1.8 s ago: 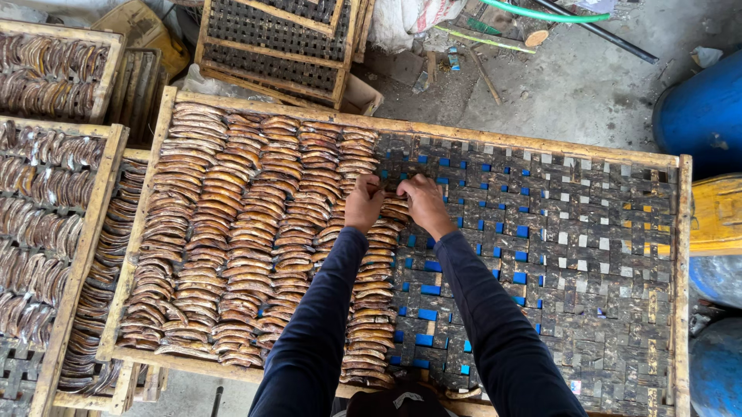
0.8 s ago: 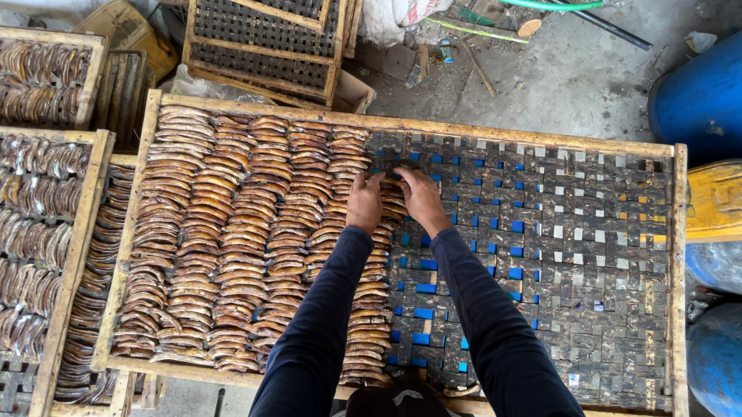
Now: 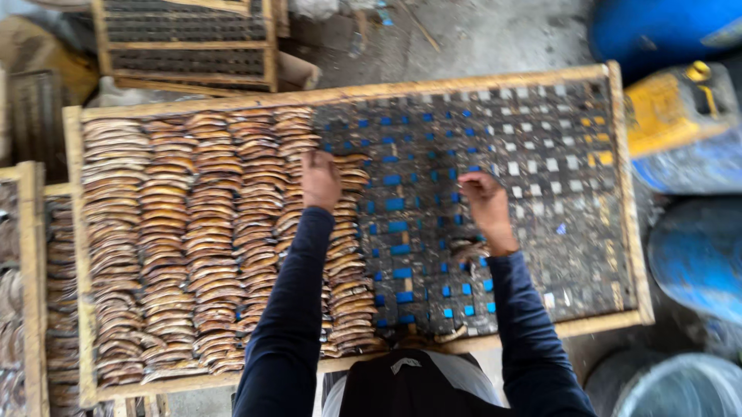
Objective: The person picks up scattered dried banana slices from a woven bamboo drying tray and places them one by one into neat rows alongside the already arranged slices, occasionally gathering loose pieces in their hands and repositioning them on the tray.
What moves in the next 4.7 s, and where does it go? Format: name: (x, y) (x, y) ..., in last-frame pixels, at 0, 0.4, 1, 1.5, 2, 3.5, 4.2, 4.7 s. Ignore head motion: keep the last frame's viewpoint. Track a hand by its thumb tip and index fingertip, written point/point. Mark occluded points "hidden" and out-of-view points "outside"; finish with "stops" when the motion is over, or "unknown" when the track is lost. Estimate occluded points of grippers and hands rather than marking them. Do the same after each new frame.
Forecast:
small bunch of dried banana slices: (467, 251) (469, 250) (460, 241) (371, 237) (342, 213) (310, 176) (299, 207) (307, 197)
left hand: (332, 158)/(330, 152) (378, 223)/(374, 216) (413, 260)/(428, 267) (351, 229)/(361, 221) (345, 213)/(338, 203) (315, 176)/(308, 169) (303, 205)/(300, 193) (320, 193)/(306, 181)
right hand: (463, 182)/(462, 177) (466, 272)/(470, 236) (447, 245)/(452, 232) (395, 248)/(378, 230) (350, 226)/(349, 204) (331, 167)/(326, 157) (343, 142)/(336, 141) (316, 191)/(310, 170)

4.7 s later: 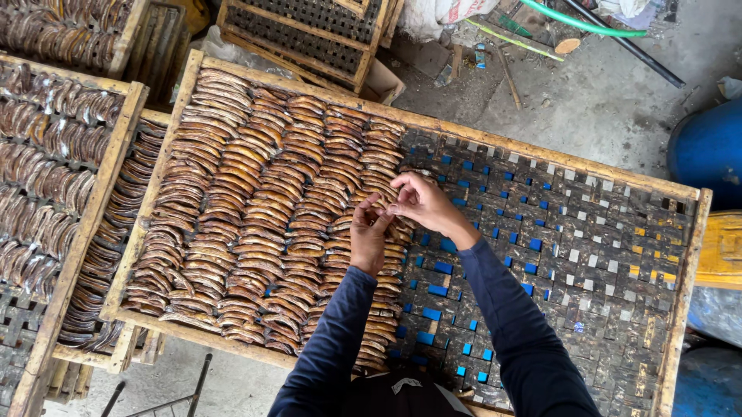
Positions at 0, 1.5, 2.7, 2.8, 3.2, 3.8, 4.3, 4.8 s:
small bunch of dried banana slices: (378, 211) (382, 215) (381, 228) (382, 225) (394, 225) (413, 175) (420, 151) hidden
left hand: (389, 211)/(380, 195) (372, 208)/(377, 192) (369, 217)/(375, 209) (366, 213)/(374, 204) (381, 220)/(378, 198) (402, 174)/(401, 170) (407, 151)/(410, 149) (350, 218)/(347, 207)
right hand: (390, 210)/(392, 188) (397, 219)/(401, 209) (437, 155)/(440, 145) (435, 162)/(440, 152) (400, 231)/(404, 221) (430, 172)/(425, 168) (434, 146)/(433, 143) (452, 182)/(452, 179)

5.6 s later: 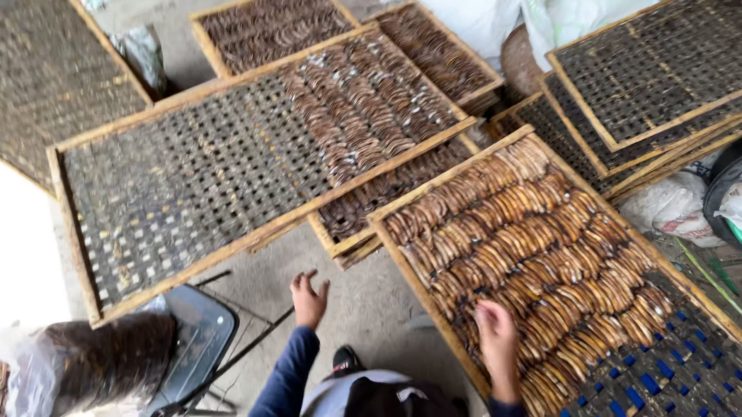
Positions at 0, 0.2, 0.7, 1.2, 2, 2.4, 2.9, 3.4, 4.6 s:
woven bamboo tray partly filled with dark banana slices: (255, 168) (255, 168) (255, 168) (270, 164) (211, 170) (183, 183) (195, 195) (199, 194) (187, 180)
left hand: (328, 276)/(313, 263) (267, 253)/(268, 255) (219, 235)/(236, 247) (192, 222)/(210, 224) (60, 191)/(82, 189) (30, 215)/(54, 223) (61, 234)/(79, 256) (120, 226)/(88, 248) (219, 89)/(210, 70)
right hand: (482, 311)/(483, 304) (384, 293)/(384, 280) (395, 157)/(398, 152) (404, 124)/(406, 134) (372, 124)/(372, 124) (317, 170)/(317, 168) (320, 191)/(316, 193) (331, 205)/(331, 210) (224, 80)/(227, 51)

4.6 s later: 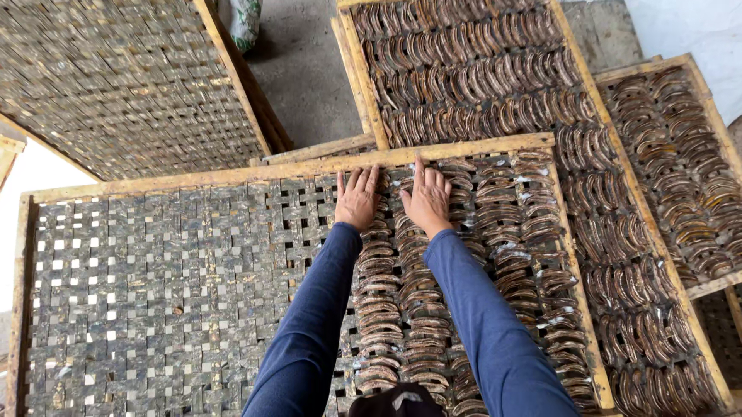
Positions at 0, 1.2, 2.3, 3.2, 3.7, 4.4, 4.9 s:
handful of dried banana slices: hidden (385, 286) (395, 412) outside outside outside outside
handful of dried banana slices: hidden (412, 284) (423, 413) outside (417, 415) (409, 407) (428, 412)
left hand: (380, 192)/(377, 158) (388, 285)/(381, 267) outside/(384, 384) outside outside/(366, 409) outside/(362, 407) outside
right hand: (397, 189)/(419, 146) (402, 296)/(411, 258) outside/(422, 386) outside outside/(417, 411) (390, 413)/(396, 379) (417, 397)/(416, 391)

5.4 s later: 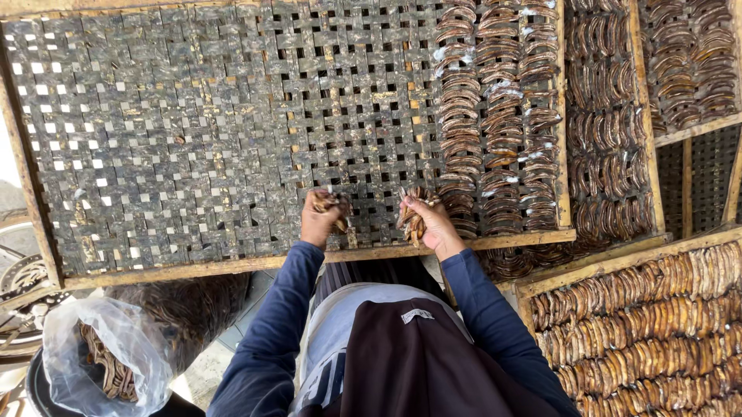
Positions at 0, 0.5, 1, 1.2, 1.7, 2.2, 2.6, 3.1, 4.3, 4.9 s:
handful of dried banana slices: (332, 210) (328, 211) (370, 256) (420, 301) (510, 398) outside outside outside outside outside
handful of dried banana slices: (415, 213) (360, 211) (423, 273) (470, 336) outside outside outside outside outside outside
left hand: (343, 206)/(330, 196) (335, 204)/(334, 198) (372, 251)/(390, 253) (426, 304)/(439, 304) (534, 406)/(536, 412) outside outside outside outside outside
right hand: (407, 198)/(406, 198) (348, 207)/(355, 191) (431, 275)/(425, 263) (488, 350)/(481, 334) outside outside outside outside outside outside

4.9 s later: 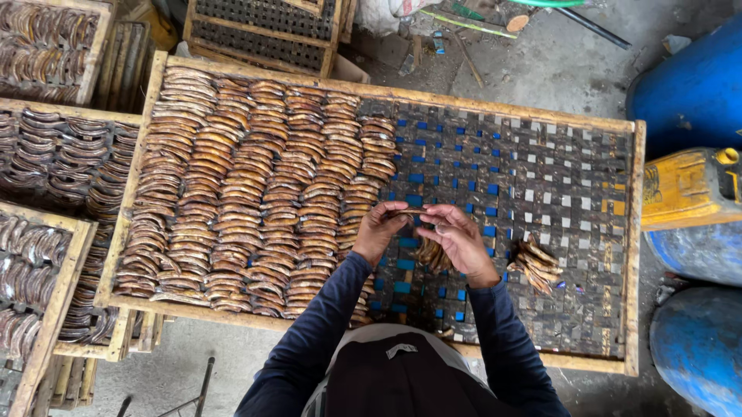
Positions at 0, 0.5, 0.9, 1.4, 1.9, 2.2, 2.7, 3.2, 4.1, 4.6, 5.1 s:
dried banana slice: (414, 212) (388, 168) (377, 113) (374, 105) (376, 111) stops
few dried banana slices stuck together: hidden hidden hidden hidden hidden hidden hidden (425, 233) (373, 159) (361, 148) (356, 149)
left hand: (405, 218)/(405, 206) (381, 168)/(378, 162) (369, 110)/(367, 105) (364, 108)/(362, 95) (354, 105)/(355, 98) (367, 173)/(366, 171) (411, 231)/(413, 221) (404, 226)/(407, 218) (371, 166)/(372, 160) (362, 157)/(361, 156) (354, 149)/(349, 148)
right hand: (439, 225)/(433, 209) (400, 167)/(399, 161) (384, 110)/(386, 104) (385, 96)/(383, 93) (421, 120)/(420, 116) (417, 226)/(425, 216) (432, 225)/(435, 216) (425, 233)/(430, 227) (383, 153)/(385, 147) (370, 155)/(368, 150) (366, 154)/(367, 151)

